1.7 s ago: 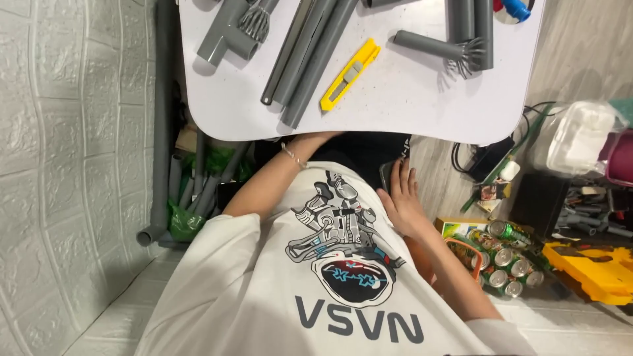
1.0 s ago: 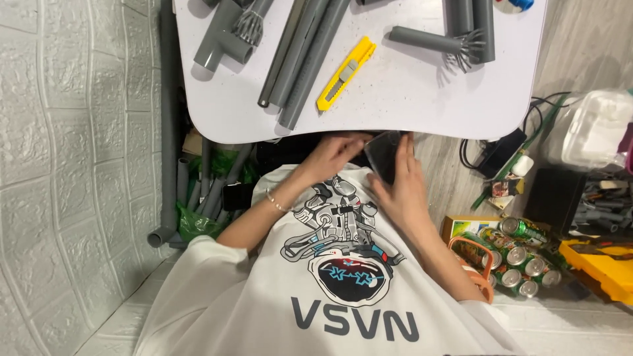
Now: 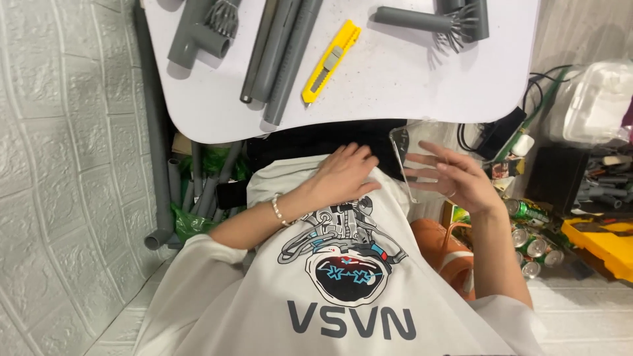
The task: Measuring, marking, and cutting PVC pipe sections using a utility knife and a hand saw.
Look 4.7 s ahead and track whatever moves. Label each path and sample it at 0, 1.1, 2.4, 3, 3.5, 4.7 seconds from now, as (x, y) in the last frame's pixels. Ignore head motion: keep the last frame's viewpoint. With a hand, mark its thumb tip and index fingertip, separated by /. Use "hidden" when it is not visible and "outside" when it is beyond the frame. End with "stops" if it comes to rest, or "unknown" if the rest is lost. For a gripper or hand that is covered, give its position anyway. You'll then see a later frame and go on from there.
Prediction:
clear phone case: (402, 163) (396, 162) (392, 184) (383, 175) (394, 163) (390, 176)
left hand: (381, 187)/(374, 166) (398, 197)/(417, 150) (378, 195)/(390, 162) (376, 192)/(386, 169) (388, 168)/(394, 147) (385, 185)/(404, 142)
right hand: (434, 166)/(418, 149) (408, 172)/(388, 157) (395, 212)/(388, 195) (398, 201)/(391, 207) (409, 169)/(389, 173) (414, 194)/(392, 182)

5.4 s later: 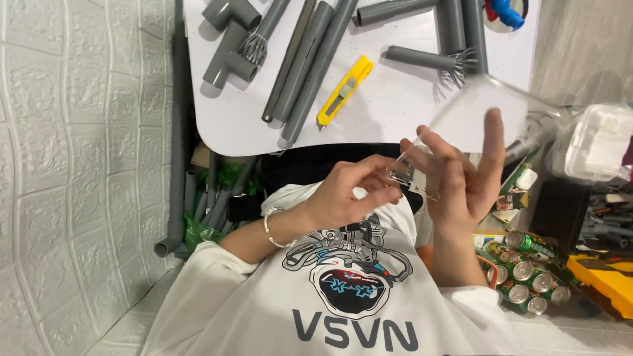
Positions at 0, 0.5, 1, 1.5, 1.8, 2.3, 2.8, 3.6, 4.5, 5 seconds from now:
clear phone case: (477, 138) (467, 172) (458, 121) (430, 156) (409, 159) (394, 164) (388, 179) (380, 191) (395, 139) (354, 157)
left hand: (391, 192)/(403, 172) (391, 197)/(398, 176) (383, 198)/(397, 175) (363, 190)/(380, 181) (367, 166)/(361, 173) (372, 154)/(375, 146) (367, 204)/(384, 197) (374, 236)/(393, 224) (198, 153)/(199, 153) (205, 149)/(205, 147)
right hand: (448, 161)/(488, 114) (433, 189)/(478, 165) (447, 157)/(477, 104) (439, 158)/(488, 103) (421, 157)/(475, 104) (402, 163)/(422, 118) (384, 149)/(373, 146) (386, 150)/(386, 145) (400, 160)/(395, 156) (372, 169)/(368, 164)

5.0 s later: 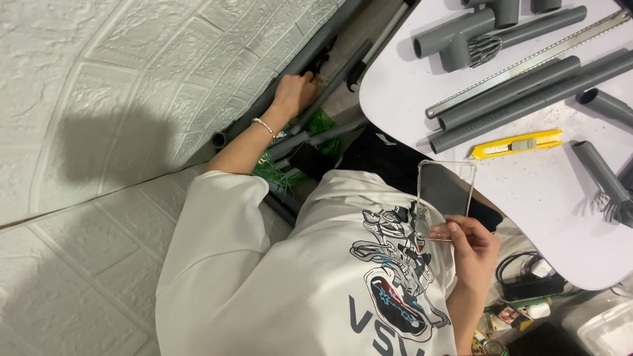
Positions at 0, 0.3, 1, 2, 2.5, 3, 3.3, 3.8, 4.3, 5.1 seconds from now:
clear phone case: (443, 203) (441, 199) (438, 190) (449, 179) (455, 173) (436, 172) (426, 170) (418, 175) (448, 186) (458, 200)
folded banknote: hidden hidden hidden (452, 189) (449, 186) (432, 182) (424, 181) (422, 191) (451, 182) hidden
smartphone: (311, 161) (311, 161) (311, 161) (311, 161) (319, 162) (327, 163) (330, 159) (416, 201) (437, 194) (456, 208)
left hand: (308, 87)/(309, 85) (310, 87)/(313, 84) (316, 110)/(310, 101) (466, 177)/(460, 166) (331, 158)/(330, 156) (316, 148)/(310, 147) (327, 153)/(323, 146) (401, 164)/(393, 168) (446, 179)/(446, 152) (460, 188)/(460, 184)
right hand: (450, 224)/(450, 218) (449, 221)/(447, 216) (448, 216)/(447, 206) (449, 210)/(451, 196) (448, 204)/(457, 194) (438, 198)/(441, 185) (438, 198)/(437, 187) (436, 206)/(427, 190) (429, 215)/(433, 195) (448, 231)/(447, 210)

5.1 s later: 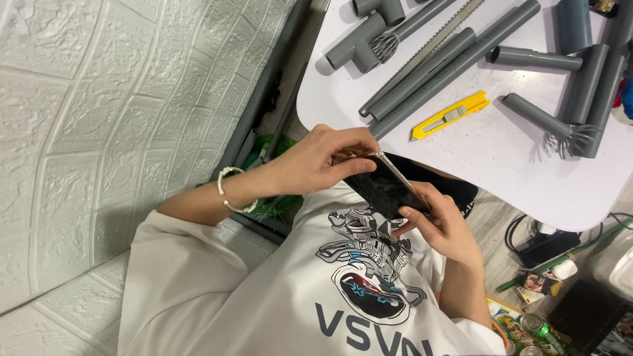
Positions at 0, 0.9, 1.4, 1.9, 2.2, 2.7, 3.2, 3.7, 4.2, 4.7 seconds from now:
clear phone case: (390, 178) (386, 176) (326, 172) (312, 208) (340, 181) (479, 246) (575, 261) (551, 253) (559, 251) (552, 244)
smartphone: (384, 186) (386, 176) (321, 172) (312, 208) (339, 181) (480, 247) (578, 262) (553, 254) (562, 251) (555, 245)
left hand: (373, 167)/(373, 163) (371, 171)/(381, 161) (331, 180)/(350, 175) (316, 211)/(337, 192) (337, 189)/(360, 182) (416, 212)/(440, 179) (398, 226)/(407, 216) (394, 221)/(404, 212) (393, 219)/(403, 212) (387, 204)/(397, 196)
right hand: (402, 209)/(394, 190) (372, 222)/(388, 187) (378, 223)/(385, 220) unknown

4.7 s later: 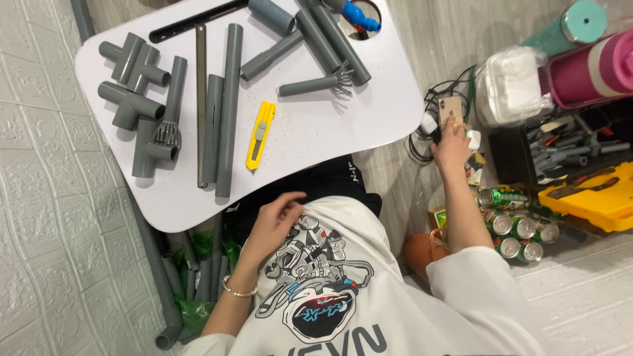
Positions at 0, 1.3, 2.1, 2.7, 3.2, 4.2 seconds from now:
yellow utility knife: (260, 135) (260, 135) (271, 171) (304, 155) (329, 172) (324, 178)
gray PVC pipe with a lengthwise slit: (213, 129) (213, 129) (198, 161) (196, 170) (205, 191) (217, 185)
left hand: (301, 210)/(305, 197) (269, 220)/(287, 225) (225, 182)/(210, 172) (226, 206)/(214, 166) (239, 217)/(232, 176) (270, 205)/(223, 165)
right hand: (435, 145)/(455, 117) (409, 119)/(416, 94) (284, 164)/(274, 164) (324, 169)/(300, 147) (340, 178)/(333, 146) (343, 173)/(325, 151)

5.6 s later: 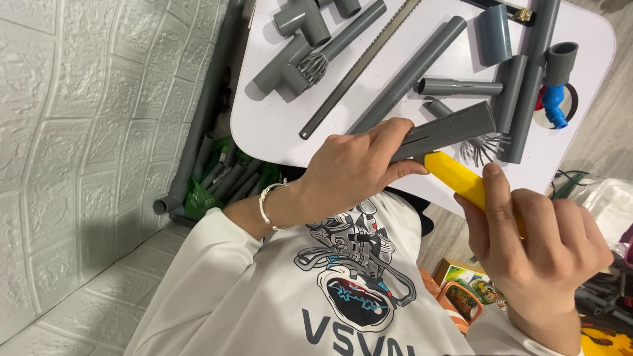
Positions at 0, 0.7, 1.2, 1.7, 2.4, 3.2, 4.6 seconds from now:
yellow utility knife: (469, 185) (469, 187) (471, 183) (468, 183) (468, 180) (478, 167) (462, 170)
gray PVC pipe with a lengthwise slit: (435, 134) (433, 141) (436, 136) (447, 140) (449, 138) (414, 106) (438, 119)
left hand: (423, 170)/(404, 124) (425, 171)/(390, 138) (427, 177)/(406, 125) (438, 180)/(442, 115) (440, 176)/(430, 121) (401, 115)/(425, 98) (433, 156)/(438, 101)
right hand: (472, 177)/(493, 162) (473, 174)/(498, 165) (471, 177)/(497, 161) (474, 173)/(486, 148) (478, 169)/(493, 146) (464, 169)/(489, 149) (460, 164)/(485, 133)

